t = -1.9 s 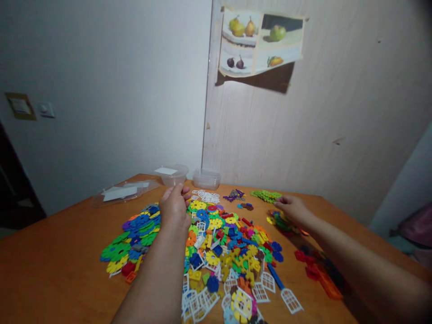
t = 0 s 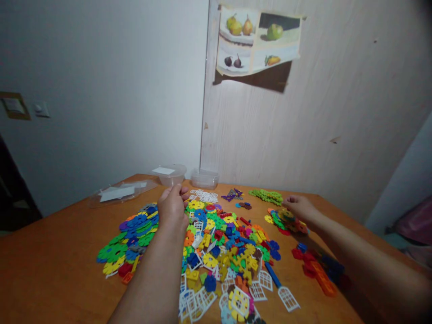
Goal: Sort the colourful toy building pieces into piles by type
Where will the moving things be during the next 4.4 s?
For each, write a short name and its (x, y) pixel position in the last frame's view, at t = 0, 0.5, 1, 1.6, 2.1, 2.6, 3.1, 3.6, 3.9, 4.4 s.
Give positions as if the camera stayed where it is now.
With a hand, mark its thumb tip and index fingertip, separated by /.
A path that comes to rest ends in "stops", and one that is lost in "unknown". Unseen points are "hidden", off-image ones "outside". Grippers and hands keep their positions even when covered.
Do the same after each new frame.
small yellow snowflake disc: (229, 220) (229, 220) (225, 220) (266, 200) (299, 218) hidden hidden hidden hidden hidden
green snowflake disc: hidden hidden hidden hidden hidden (220, 223) (218, 220) (222, 215) (272, 199) (300, 218)
right hand: (281, 203)/(284, 208) (233, 221)/(231, 220) (229, 225)/(229, 225) (271, 197)/(274, 204) (298, 210)/(305, 218) (256, 206)/(259, 212) (218, 222)/(223, 222) (226, 212)/(230, 214) (276, 198)/(281, 203) (298, 209)/(308, 218)

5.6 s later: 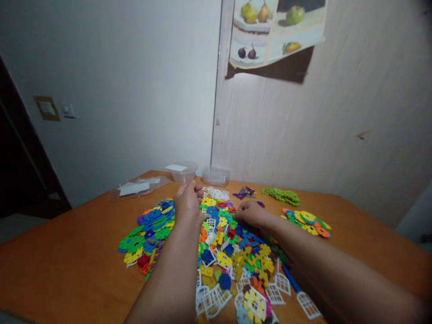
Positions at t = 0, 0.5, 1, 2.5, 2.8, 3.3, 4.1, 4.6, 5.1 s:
green snowflake disc: (234, 219) (285, 202) (320, 226) hidden (332, 229) (333, 231) hidden hidden hidden
blue snowflake disc: hidden hidden hidden (268, 207) (320, 213) hidden hidden hidden hidden
bunch of red, orange and blue bricks: (342, 274) (342, 274) (342, 274) (342, 274) (342, 274) (342, 274) (342, 274) (339, 271) (354, 281)
left hand: (197, 182)/(196, 184) (197, 181)/(196, 183) (198, 182)/(197, 183) (200, 182)/(199, 184) (204, 181)/(201, 184) (210, 183)/(208, 188) (234, 189)/(228, 195) (237, 190)/(231, 196) (238, 191)/(232, 198)
right hand: (235, 219)/(241, 219) (297, 197)/(304, 206) (320, 218)/(326, 225) (271, 204)/(278, 210) (323, 209)/(328, 217) (326, 220)/(329, 228) (326, 245)/(339, 247) (321, 269)/(311, 251) (335, 283)/(322, 270)

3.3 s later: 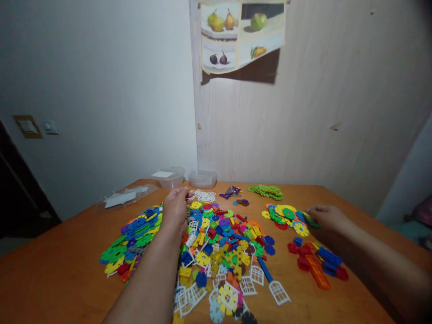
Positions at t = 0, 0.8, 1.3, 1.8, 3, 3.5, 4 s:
bunch of red, orange and blue bricks: (317, 261) (317, 261) (312, 259) (324, 267) (343, 282) stops
white arched window piece: (279, 293) (279, 293) (279, 293) (279, 293) (286, 294) (291, 297) (295, 305)
left hand: (190, 188)/(188, 193) (212, 191)/(208, 198) (214, 192)/(210, 199) (215, 193)/(212, 200) (276, 254)/(271, 254) (282, 284)/(279, 281) (281, 291)/(277, 287)
right hand: (306, 212)/(309, 219) (306, 236)/(317, 236) (295, 259)/(290, 243) (308, 271)/(299, 260) (278, 296)/(287, 298) (287, 303)/(293, 303) (297, 309)/(300, 307)

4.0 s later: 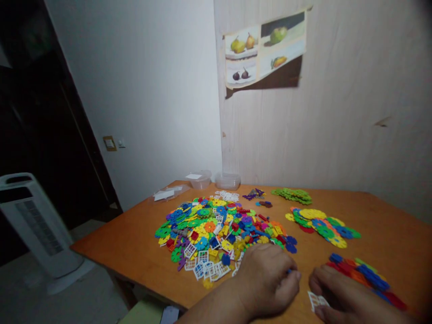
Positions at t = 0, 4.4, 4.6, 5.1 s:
thin yellow brick: hidden (251, 196) (286, 220) (336, 276)
left hand: (298, 280)/(294, 276) (248, 199)/(248, 198) (280, 223)/(281, 223) (333, 279)/(330, 277)
right hand: (319, 307)/(324, 306) (409, 209)/(408, 196) (408, 201)/(409, 195) (390, 201)/(387, 196)

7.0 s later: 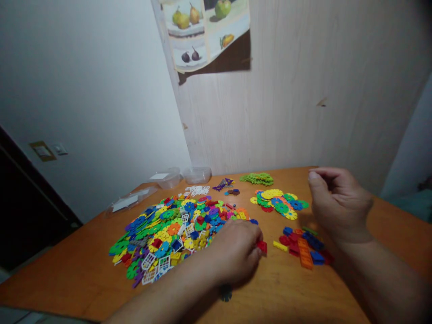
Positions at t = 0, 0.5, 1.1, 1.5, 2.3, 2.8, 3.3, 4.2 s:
red square brick: (261, 247) (287, 256) stops
small red brick: hidden hidden (203, 217) (208, 210) (277, 251) stops
wide yellow brick: hidden hidden hidden hidden hidden hidden (252, 213) (289, 241)
left hand: (261, 252)/(259, 252) (284, 256)/(283, 256) (203, 223)/(204, 221) (208, 218)/(210, 217) (254, 226)/(258, 222) (240, 218)/(247, 217) (252, 220)/(255, 213) (249, 219)/(249, 217)
right hand: (310, 176)/(309, 174) (309, 179)/(308, 176) (303, 182)/(303, 179) (303, 181)/(303, 179) (300, 181)/(299, 180) stops

